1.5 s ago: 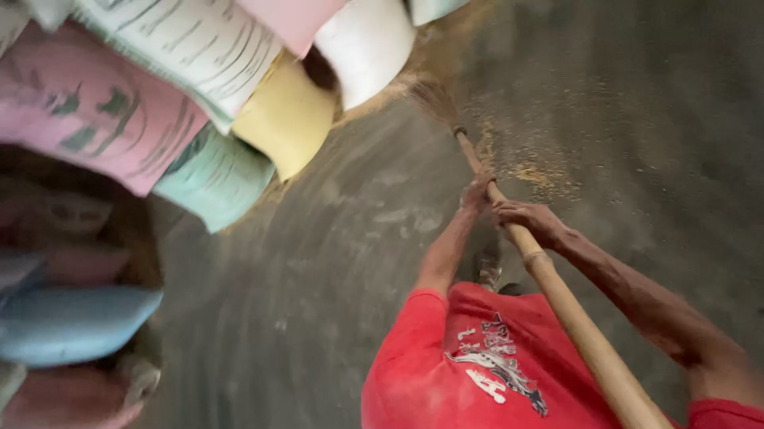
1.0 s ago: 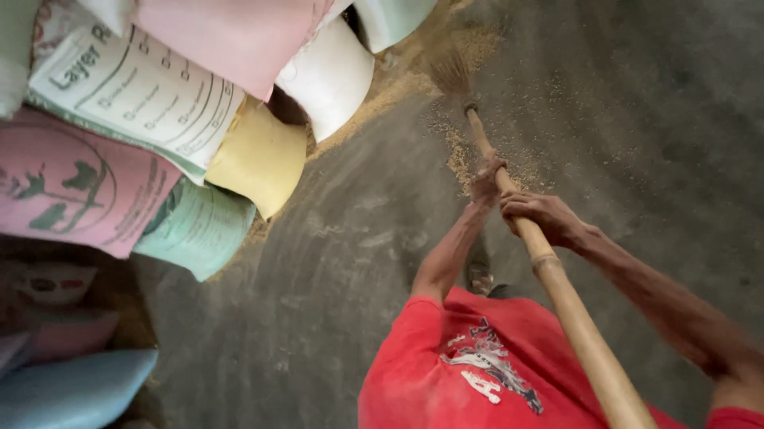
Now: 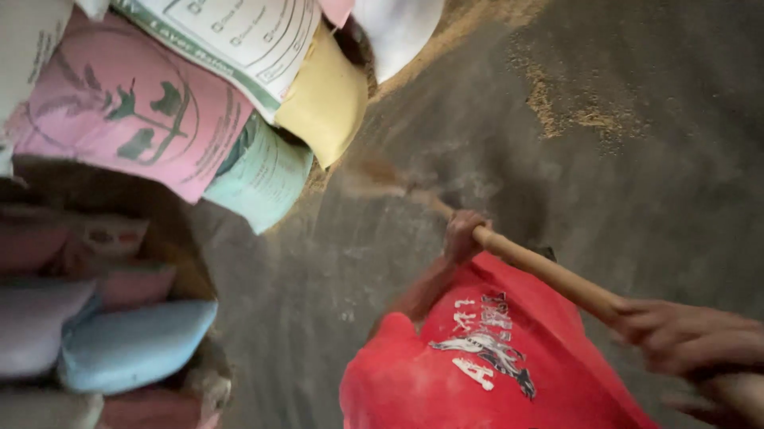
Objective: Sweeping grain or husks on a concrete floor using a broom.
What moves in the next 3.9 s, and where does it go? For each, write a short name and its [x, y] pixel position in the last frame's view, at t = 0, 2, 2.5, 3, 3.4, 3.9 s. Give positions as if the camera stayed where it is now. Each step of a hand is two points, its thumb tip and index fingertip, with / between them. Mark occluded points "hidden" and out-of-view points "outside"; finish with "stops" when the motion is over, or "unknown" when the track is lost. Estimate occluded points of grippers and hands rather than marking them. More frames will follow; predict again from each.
bamboo-handled stick broom: [492, 242] [569, 402] [507, 303] [475, 230] [539, 302] [470, 282]
left hand: [489, 235]/[487, 230] [564, 410]/[574, 410] [504, 275]/[508, 273] [471, 202]/[475, 197] [543, 308]/[529, 304] [466, 268]/[470, 261]

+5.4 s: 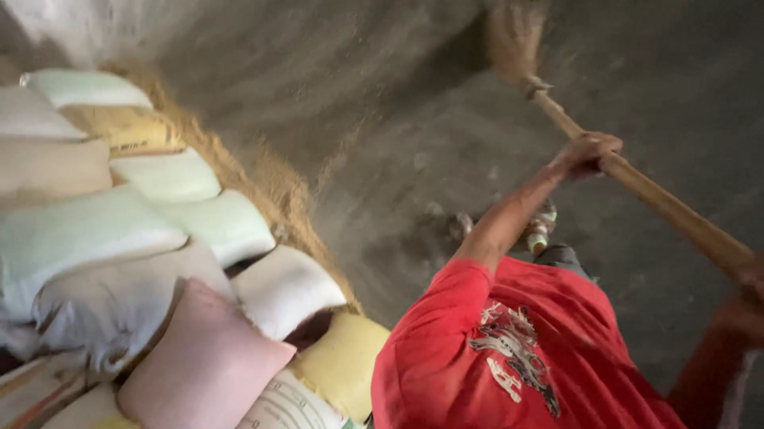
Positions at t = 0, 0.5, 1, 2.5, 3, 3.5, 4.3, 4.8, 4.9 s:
bamboo-handled stick broom: [605, 158] [430, 191] [336, 227] [594, 67] [411, 109] [322, 164] [371, 46] outside outside
left hand: [615, 157]/[611, 153] [439, 187]/[430, 188] [336, 225]/[340, 228] [592, 72]/[601, 59] [423, 118]/[419, 117] [335, 182]/[330, 189] [379, 57]/[373, 50] outside outside

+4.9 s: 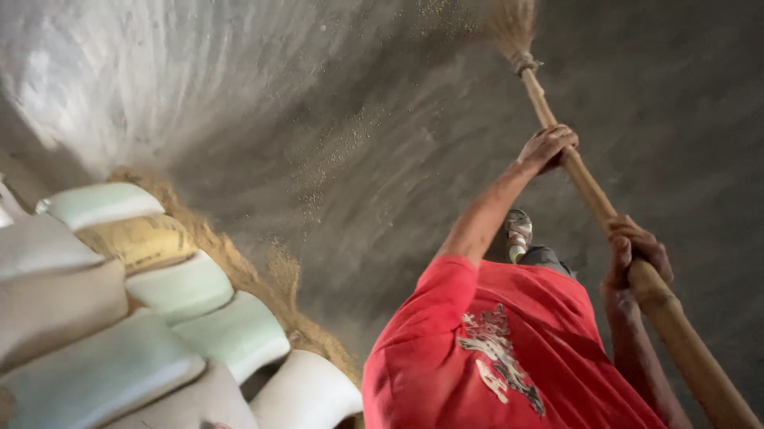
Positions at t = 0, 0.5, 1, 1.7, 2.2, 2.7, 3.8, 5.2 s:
bamboo-handled stick broom: [579, 174] [523, 206] [424, 259] [344, 291] [416, 176] [577, 121] [416, 191] [572, 57]
left hand: [567, 151]/[572, 144] [522, 188]/[514, 180] [414, 243]/[405, 241] [329, 278]/[324, 279] [409, 153]/[403, 147] [560, 100]/[573, 84] [403, 184]/[398, 178] [575, 57]/[585, 47]
right hand: [617, 247]/[619, 252] [557, 249]/[555, 248] [450, 275]/[449, 276] [346, 317]/[337, 314] [426, 211]/[428, 213] [578, 161]/[579, 160] [437, 191]/[433, 191] [570, 72]/[572, 74]

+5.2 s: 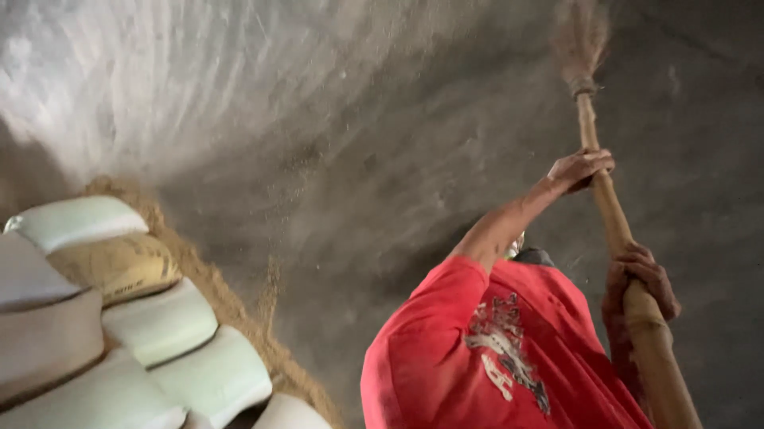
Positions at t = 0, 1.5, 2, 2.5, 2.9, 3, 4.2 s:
bamboo-handled stick broom: [606, 200] [354, 249] [373, 171] [532, 105] [597, 135] [597, 132] [321, 218]
left hand: [598, 175]/[609, 169] [339, 236]/[332, 235] [361, 148]/[355, 143] [535, 92]/[547, 83] [602, 130]/[621, 123] [599, 127]/[617, 118] [316, 212]/[310, 207]
right hand: [622, 260]/[624, 262] [353, 262]/[349, 260] [359, 190]/[360, 190] [553, 143]/[555, 144] [625, 177]/[624, 177] [623, 172]/[623, 172] [305, 221]/[300, 219]

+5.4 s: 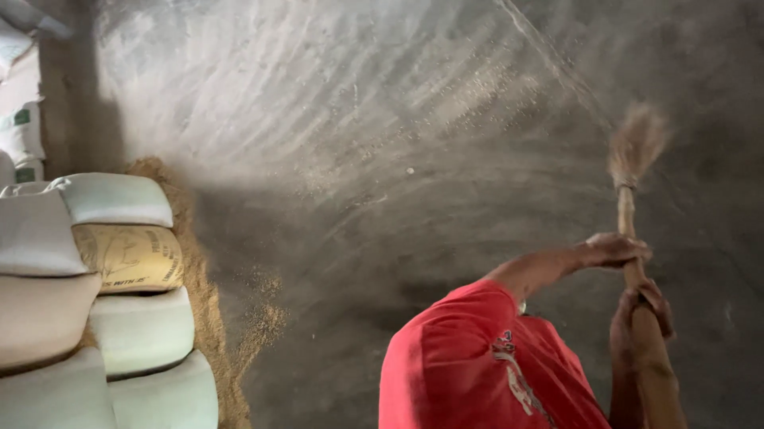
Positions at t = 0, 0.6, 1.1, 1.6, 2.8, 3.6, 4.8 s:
bamboo-handled stick broom: [633, 268] [596, 272] [442, 238] [362, 277] [565, 227] [534, 212] [334, 213]
left hand: [638, 259]/[652, 257] [596, 261]/[602, 255] [447, 227]/[447, 219] [354, 261]/[344, 255] [564, 204]/[570, 198] [534, 201]/[539, 195] [327, 207]/[316, 203]
right hand: [625, 287]/[638, 285] [589, 273]/[591, 273] [426, 240]/[425, 241] [340, 270]/[336, 274] [548, 215]/[551, 213] [524, 195]/[526, 196] [320, 214]/[314, 211]

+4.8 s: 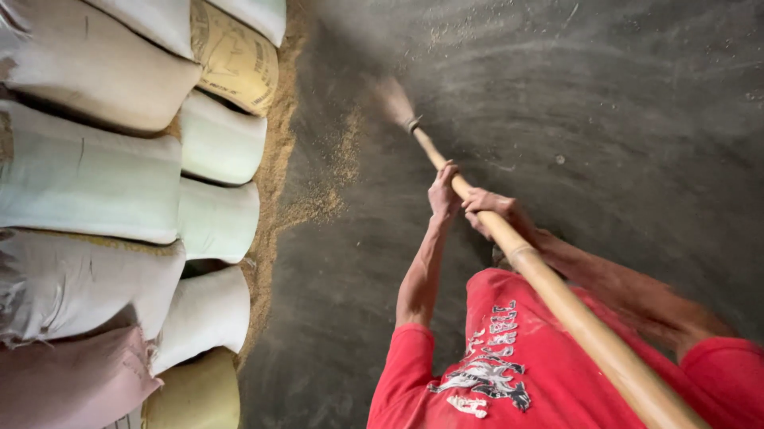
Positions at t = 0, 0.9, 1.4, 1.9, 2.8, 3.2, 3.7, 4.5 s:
bamboo-handled stick broom: [480, 211] outside outside [719, 264] [514, 159] [541, 123] outside outside
left hand: [467, 182]/[459, 169] outside [743, 367]/[752, 372] [704, 242]/[720, 235] [501, 139]/[495, 125] [515, 101]/[512, 83] [759, 117]/outside outside
right hand: [474, 220]/[471, 214] outside outside [751, 250]/[757, 256] [513, 151]/[513, 149] [534, 121]/[535, 115] outside outside

